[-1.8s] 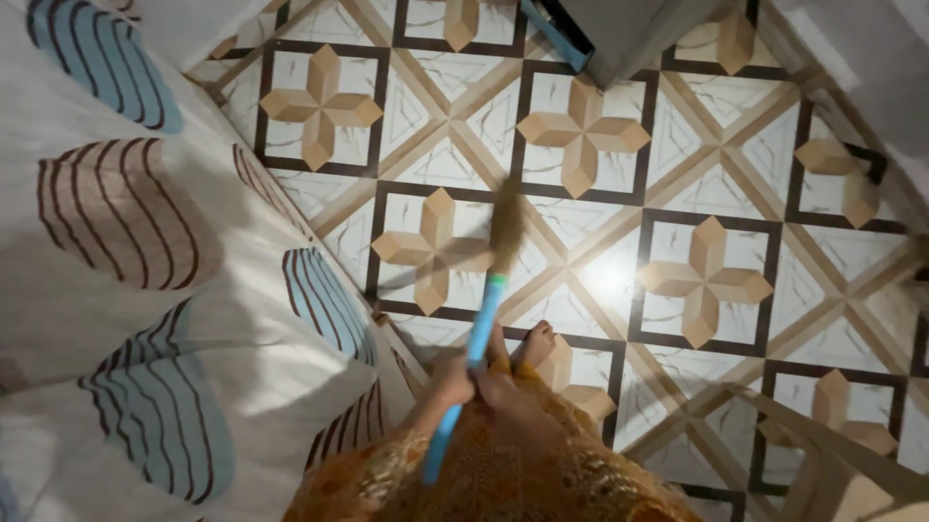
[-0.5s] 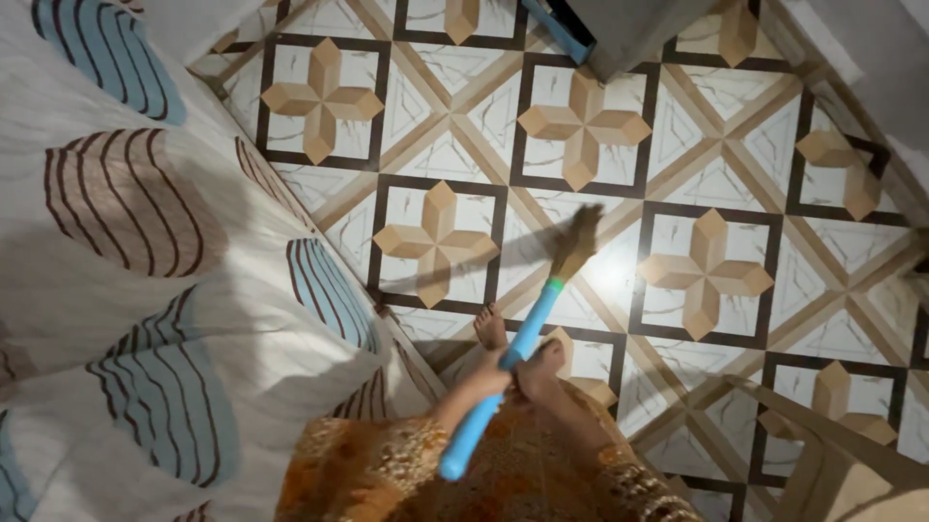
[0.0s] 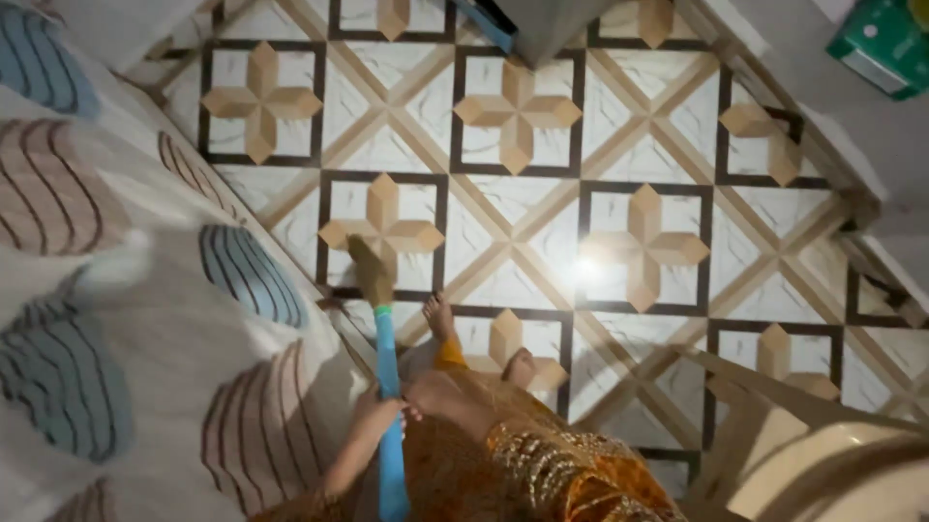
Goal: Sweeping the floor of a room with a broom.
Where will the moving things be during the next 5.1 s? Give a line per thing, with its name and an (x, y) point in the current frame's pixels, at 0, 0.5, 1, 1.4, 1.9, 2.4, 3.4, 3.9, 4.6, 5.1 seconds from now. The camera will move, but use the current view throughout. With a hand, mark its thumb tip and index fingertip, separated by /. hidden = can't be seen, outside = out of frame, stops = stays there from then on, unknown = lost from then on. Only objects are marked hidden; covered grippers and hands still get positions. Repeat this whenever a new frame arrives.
grass broom with blue handle: (388, 365) (549, 345) (420, 378) (536, 362) (452, 327) (599, 293) (576, 247) (479, 205) (499, 165) (586, 168)
left hand: (413, 401)/(412, 399) (526, 389)/(535, 347) (443, 406)/(440, 402) (518, 404)/(524, 385) (465, 375)/(465, 363) (570, 334)/(576, 316) (545, 289)/(553, 262) (475, 245)/(472, 231) (487, 227)/(474, 203) (554, 208)/(566, 175)
right hand: (402, 391)/(413, 407) (534, 367)/(522, 387) (441, 397)/(446, 406) (527, 390)/(523, 411) (463, 368)/(463, 385) (577, 322)/(565, 338) (549, 274)/(547, 289) (480, 228)/(478, 254) (488, 201)/(485, 215) (561, 199)/(563, 192)

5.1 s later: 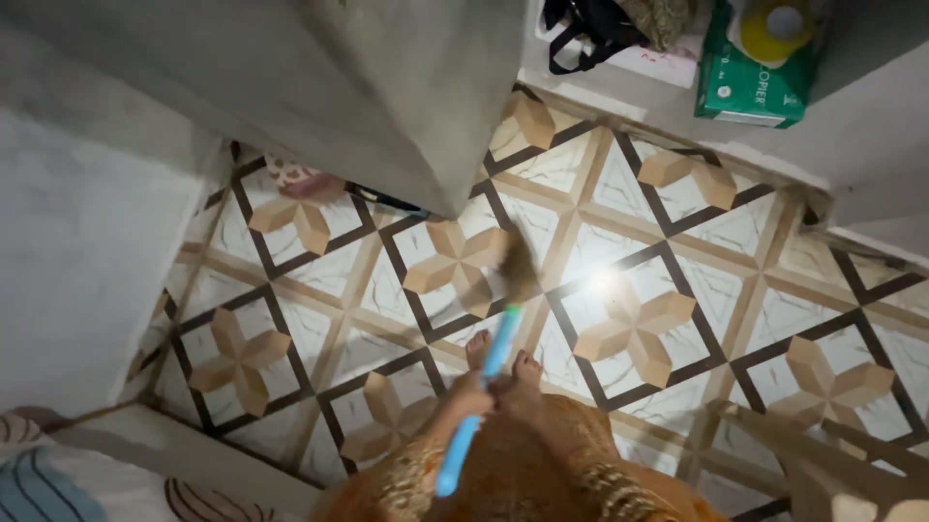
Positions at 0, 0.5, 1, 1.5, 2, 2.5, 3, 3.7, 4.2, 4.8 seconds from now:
grass broom with blue handle: (498, 348) (454, 307) (524, 292) (475, 268) (452, 207) (477, 205) (504, 206) (485, 226) (590, 259) (569, 331)
left hand: (488, 403)/(486, 359) (454, 365)/(447, 319) (491, 343)/(501, 301) (465, 309)/(470, 284) (451, 268)/(447, 236) (451, 262)/(461, 225) (507, 242)/(502, 215) (477, 274)/(477, 248) (554, 293)/(567, 264) (545, 364)/(554, 353)
right hand: (489, 395)/(489, 383) (497, 353)/(469, 344) (500, 323)/(500, 326) (459, 311)/(462, 321) (443, 250)/(445, 260) (448, 235)/(447, 255) (505, 245)/(519, 246) (477, 279)/(479, 277) (568, 288)/(557, 299) (545, 371)/(550, 369)

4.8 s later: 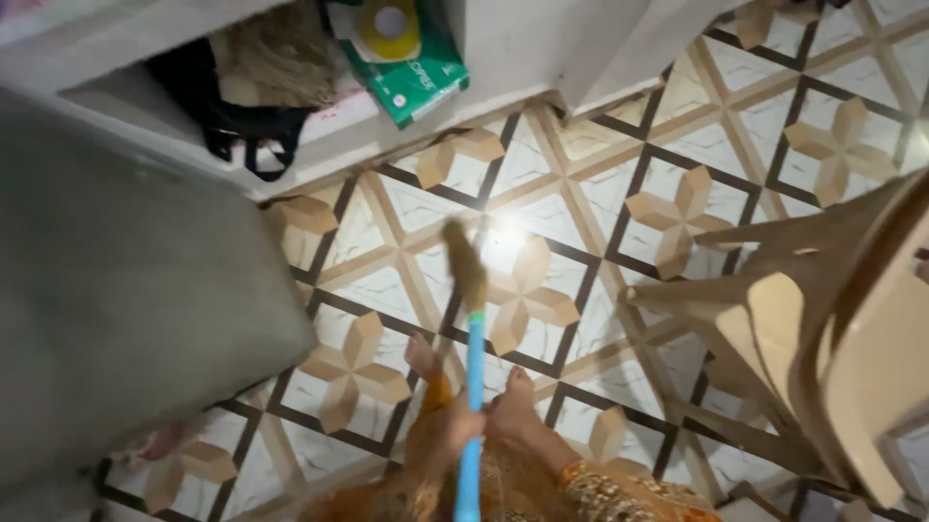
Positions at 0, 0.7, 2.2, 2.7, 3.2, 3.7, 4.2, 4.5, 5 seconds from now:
grass broom with blue handle: (475, 367) (458, 436) (530, 437) (538, 457) (516, 429) (559, 392) (436, 316) (434, 288) (484, 252)
left hand: (474, 418)/(474, 401) (480, 467)/(472, 467) (549, 501)/(529, 460) (553, 494)/(545, 470) (544, 465)/(524, 443) (573, 426)/(567, 409) (463, 349)/(457, 341) (458, 319)/(438, 306) (488, 297)/(475, 265)
right hand: (485, 415)/(490, 407) (488, 467)/(488, 463) (537, 489)/(538, 501) (556, 482)/(563, 500) (539, 455)/(541, 462) (575, 422)/(579, 440) (460, 350)/(462, 351) (454, 328)/(454, 316) (493, 309)/(490, 303)

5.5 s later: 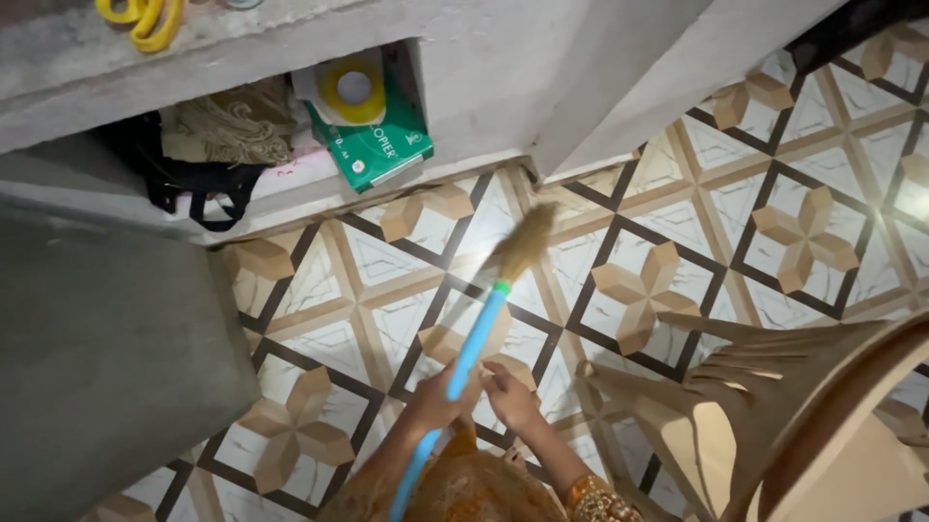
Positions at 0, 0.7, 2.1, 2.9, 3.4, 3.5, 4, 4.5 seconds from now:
grass broom with blue handle: (473, 345) (487, 358) (594, 368) (585, 375) (469, 503) outside outside outside
beige plastic armchair: (791, 428) (791, 428) (830, 417) (829, 432) (761, 473) (748, 480) (630, 494) (480, 505)
left hand: (469, 391)/(463, 355) (477, 407)/(477, 365) (603, 418)/(580, 363) (578, 439)/(567, 371) outside/(464, 492) outside/(462, 518) outside outside
right hand: (483, 372)/(485, 364) (513, 382)/(515, 350) (795, 305)/(863, 265) (764, 370)/(820, 324) (652, 462)/(676, 409) (627, 475)/(649, 421) outside/(479, 484) outside

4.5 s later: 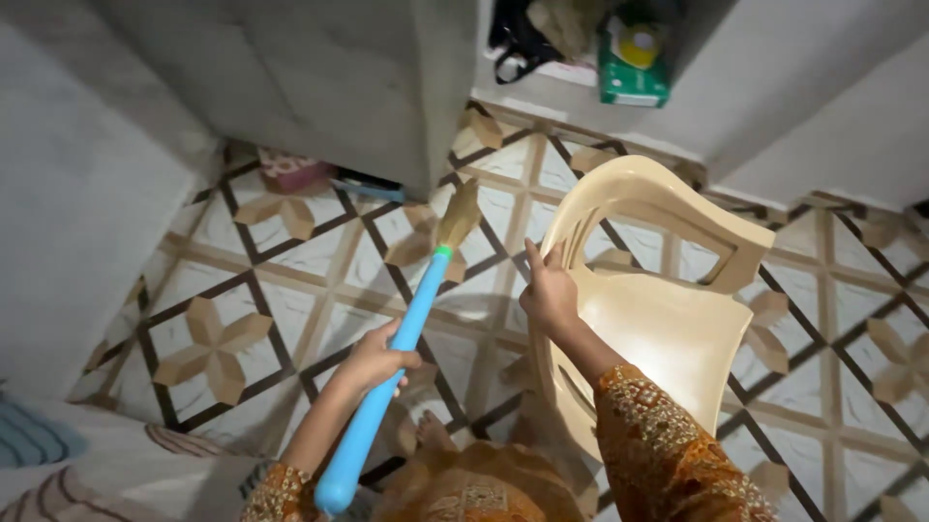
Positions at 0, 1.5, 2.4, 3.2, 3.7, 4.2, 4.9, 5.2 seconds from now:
grass broom with blue handle: (412, 322) (172, 347) (153, 366) (396, 355) (465, 328) (466, 352) (509, 279) (565, 319)
beige plastic armchair: (646, 312) (366, 243) (240, 228) (259, 218) stops
left hand: (417, 362)/(408, 319) (186, 370)/(181, 340) (158, 391)/(161, 388) (397, 366)/(393, 368) (465, 353)/(461, 355) (457, 381)/(448, 371) (508, 313)/(508, 310) (543, 324)/(537, 327)
right hand: (536, 289)/(531, 237) (244, 258)/(209, 206) (195, 323)/(210, 258) (463, 372)/(499, 327) (511, 358)/(541, 322) (516, 365)/(535, 347) (532, 300)/(517, 303) (571, 316)/(572, 337)

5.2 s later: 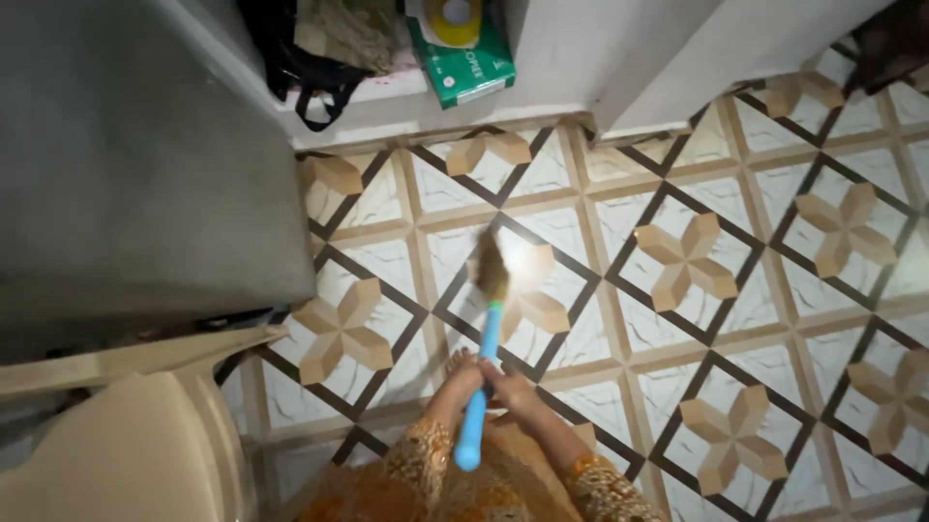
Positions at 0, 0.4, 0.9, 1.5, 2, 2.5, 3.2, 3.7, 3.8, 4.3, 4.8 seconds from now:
grass broom with blue handle: (488, 342) (402, 305) (384, 294) (292, 244) (358, 239) (447, 240) (508, 234) (451, 270) (476, 281) (491, 223) (496, 249)
left hand: (474, 349)/(472, 349) (415, 349)/(414, 329) (379, 321)/(384, 312) (329, 286)/(329, 285) (357, 289)/(361, 272) (444, 270)/(444, 270) (483, 260)/(480, 275) (445, 307)/(447, 309) (469, 322)/(467, 311) (482, 270)/(478, 260) (479, 296)/(476, 282)
right hand: (481, 359)/(498, 365) (401, 350)/(401, 355) (354, 315)/(379, 348) (260, 277)/(285, 274) (323, 262)/(335, 285) (431, 264)/(434, 280) (501, 251)/(498, 261) (451, 299)/(453, 318) (467, 307)/(469, 313) (480, 256)/(485, 255) (474, 265)/(472, 278)

